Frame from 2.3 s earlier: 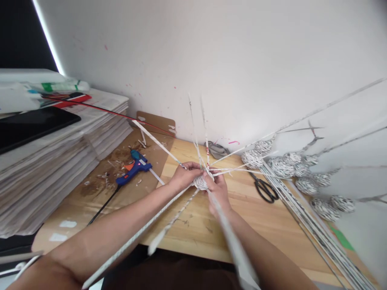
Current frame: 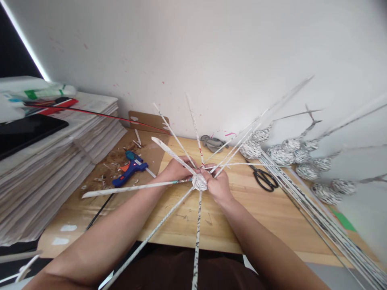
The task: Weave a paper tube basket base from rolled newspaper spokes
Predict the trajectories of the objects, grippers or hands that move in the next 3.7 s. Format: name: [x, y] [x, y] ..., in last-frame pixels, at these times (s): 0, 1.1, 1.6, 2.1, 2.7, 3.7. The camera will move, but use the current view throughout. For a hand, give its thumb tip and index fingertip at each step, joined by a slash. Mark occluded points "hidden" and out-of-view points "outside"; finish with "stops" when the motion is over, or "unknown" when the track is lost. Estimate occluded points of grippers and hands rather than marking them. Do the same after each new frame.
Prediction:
right hand: [200, 168]/[202, 169] [201, 169]/[202, 167] [200, 169]/[202, 172] [206, 164]/[204, 172] [207, 163]/[208, 170] [205, 168]/[201, 167]

